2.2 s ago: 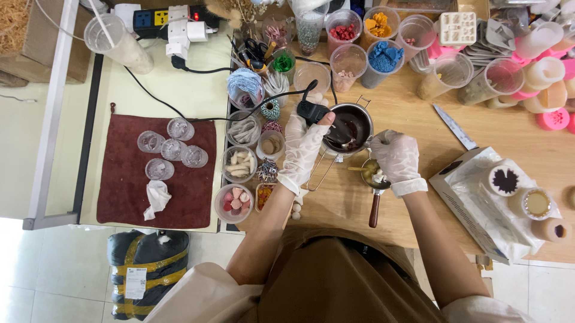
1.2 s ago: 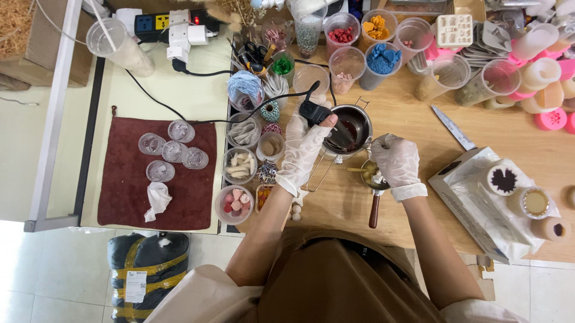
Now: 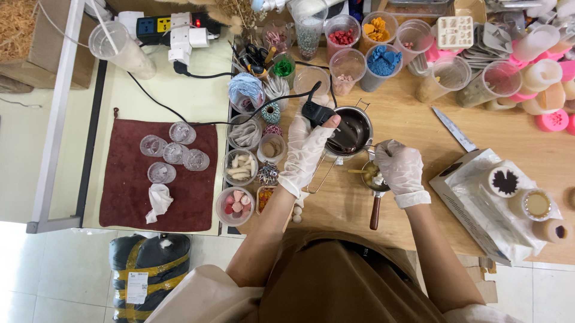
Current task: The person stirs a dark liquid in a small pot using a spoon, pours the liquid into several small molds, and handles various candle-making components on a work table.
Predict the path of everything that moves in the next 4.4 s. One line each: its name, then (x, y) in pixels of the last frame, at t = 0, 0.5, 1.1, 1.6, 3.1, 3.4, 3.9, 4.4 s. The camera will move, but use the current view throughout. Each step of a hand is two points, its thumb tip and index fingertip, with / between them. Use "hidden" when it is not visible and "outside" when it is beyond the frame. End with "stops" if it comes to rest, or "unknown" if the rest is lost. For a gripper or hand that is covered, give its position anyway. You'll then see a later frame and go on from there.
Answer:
black heat gun: (326, 121) (325, 121) (324, 121) (325, 122) (325, 123) (321, 121) (312, 121) (306, 121)
metal spoon with wire handle: (371, 150) (371, 150) (371, 150) (372, 150) (371, 150) (371, 144) (354, 127) (350, 131)
left hand: (337, 118)/(328, 105) (334, 120)/(322, 100) (332, 118)/(321, 99) (333, 119)/(323, 101) (335, 121)/(326, 103) (330, 121)/(320, 102) (316, 119)/(303, 101) (309, 116)/(295, 99)
right hand: (379, 149)/(378, 153) (379, 149)/(378, 152) (380, 148)/(379, 150) (380, 147)/(378, 151) (380, 147)/(380, 149) (380, 142)/(381, 144) (366, 135)/(373, 138) (368, 133)/(370, 134)

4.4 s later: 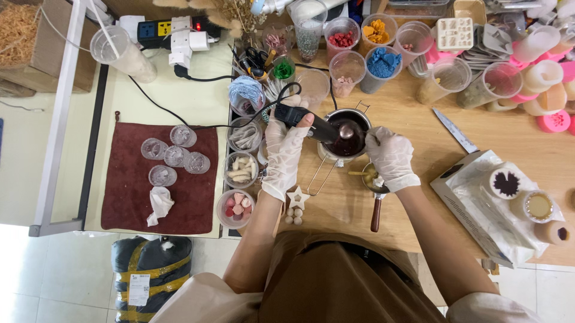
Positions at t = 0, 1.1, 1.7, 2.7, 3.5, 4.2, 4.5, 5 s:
black heat gun: (307, 123) (302, 123) (306, 128) (112, 109) (121, 119) (129, 114) stops
metal spoon with wire handle: (351, 132) (340, 139) (352, 141) (324, 130) (324, 130) (324, 130) (324, 130) (325, 122)
left hand: (310, 118)/(297, 101) (305, 120)/(292, 102) (300, 117)/(294, 105) (30, 116)/(40, 92) (170, 116)/(160, 101) (214, 188)/(216, 173) (257, 189)/(258, 179) (317, 208)/(311, 194)
right hand: (369, 134)/(372, 135) (354, 138)/(359, 143) (372, 153)/(374, 145) (307, 167)/(310, 175) (273, 198)/(279, 203) (346, 135)/(347, 129) (340, 134)/(339, 135) (323, 127)/(330, 124)

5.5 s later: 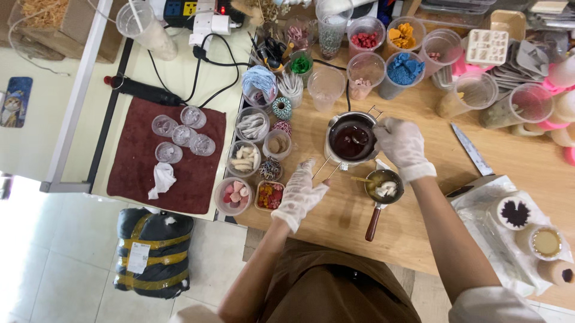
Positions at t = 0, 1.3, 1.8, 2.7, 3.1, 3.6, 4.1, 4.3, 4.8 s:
steel melting pot with wire handle: (352, 138) (414, 166) (551, 239) outside outside outside outside stops
metal spoon with wire handle: (364, 135) (457, 180) outside outside outside outside outside stops
left hand: (329, 180)/(312, 159) (367, 195)/(351, 197) (466, 265)/(453, 265) (542, 298)/(508, 296) (543, 284)/(510, 281) (539, 282)/(508, 281) (544, 285)/(517, 285) stops
right hand: (378, 131)/(376, 131) (454, 189)/(458, 188) outside outside outside outside stops

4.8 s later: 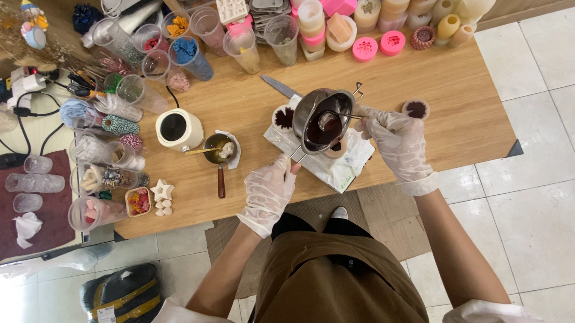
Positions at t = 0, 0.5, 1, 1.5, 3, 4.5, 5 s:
steel melting pot with wire handle: (323, 120) (323, 121) (317, 117) (306, 110) (282, 135) (295, 141) (300, 140)
metal spoon with wire handle: (337, 118) (338, 119) (336, 117) (329, 105) (361, 137) (343, 121) (327, 125)
left hand: (297, 164)/(284, 172) (297, 165)/(283, 173) (300, 162)/(283, 177) (291, 160)/(279, 177) (268, 191)/(260, 202) (279, 194)/(269, 205) (288, 194)/(271, 207)
right hand: (368, 119)/(359, 110) (369, 120)/(360, 113) (369, 117)/(360, 109) (373, 100)/(361, 93) (374, 135)/(370, 129) (364, 110)/(354, 105) (349, 141)/(332, 125)

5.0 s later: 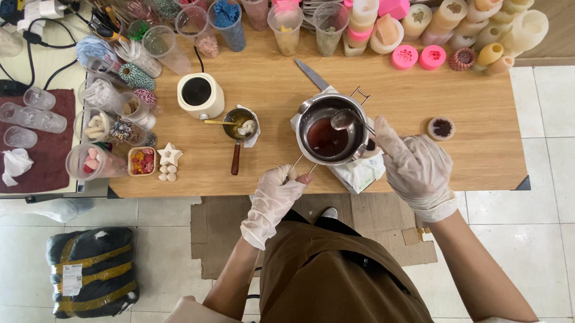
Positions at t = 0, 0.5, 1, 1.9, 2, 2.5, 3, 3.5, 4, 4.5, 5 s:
steel melting pot with wire handle: (332, 129) (337, 130) (327, 127) (352, 80) (364, 74) (369, 83) (404, 67) (405, 71) (406, 65) (401, 67) (412, 57)
metal spoon with wire handle: (351, 121) (360, 129) (347, 124) (374, 89) stops
small yellow silicone mold: (489, 55) (489, 55) (489, 55) (489, 55) (489, 55) (489, 55) (489, 55) (494, 39) (484, 39) (478, 51) (480, 46)
small peach silicone mold: (500, 66) (500, 66) (500, 66) (500, 66) (500, 66) (500, 66) (489, 66) (472, 75) (456, 83) (441, 91) (453, 82)
left hand: (307, 181)/(289, 191) (306, 183)/(293, 189) (297, 185)/(287, 191) (323, 131)/(312, 142) (336, 127)/(324, 138) (369, 147)/(367, 155) (408, 127)/(406, 144) (409, 135)/(410, 143) (414, 125)/(415, 140) (411, 126)/(412, 142) (418, 115)/(418, 129)
right hand: (389, 139)/(380, 119) (423, 118)/(409, 118) (388, 122)/(379, 110) (497, 109)/(478, 124) (493, 106)/(482, 112) (471, 75)/(499, 58) (461, 66)/(489, 62) (461, 69)/(489, 42) (451, 74)/(463, 52) (438, 84)/(439, 74) (455, 66)/(463, 64)

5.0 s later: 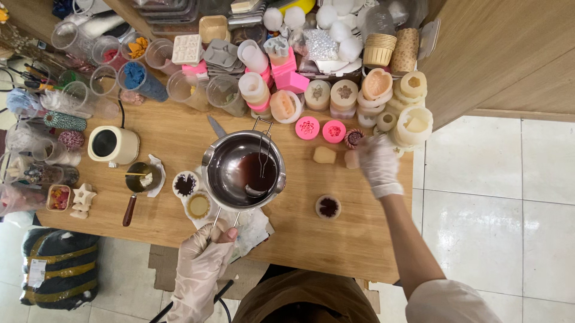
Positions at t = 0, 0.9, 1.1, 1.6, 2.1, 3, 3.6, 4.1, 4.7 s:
steel melting pot with wire handle: (244, 170) (257, 162) (259, 163) (258, 161) (265, 156) (266, 151) (261, 153) (259, 150) (256, 155)
small cream cylindrical mold: hidden hidden hidden hidden hidden (442, 117) (456, 120) (398, 172) (384, 186)
left hand: (234, 231)/(224, 249) (248, 223)/(234, 245) (248, 222)/(231, 245) (245, 221)/(234, 241) (252, 215)/(241, 232) (252, 210)/(244, 226) (248, 211)/(237, 228) (247, 209)/(235, 228) (244, 214)/(234, 232)
right hand: (361, 143)/(372, 142) (412, 130)/(424, 121) (414, 131)/(424, 117) (415, 136)/(422, 120) (404, 130)/(422, 113) (447, 115)/(442, 103) (462, 117)/(456, 107) (375, 168)/(387, 170) (415, 93)/(439, 58)

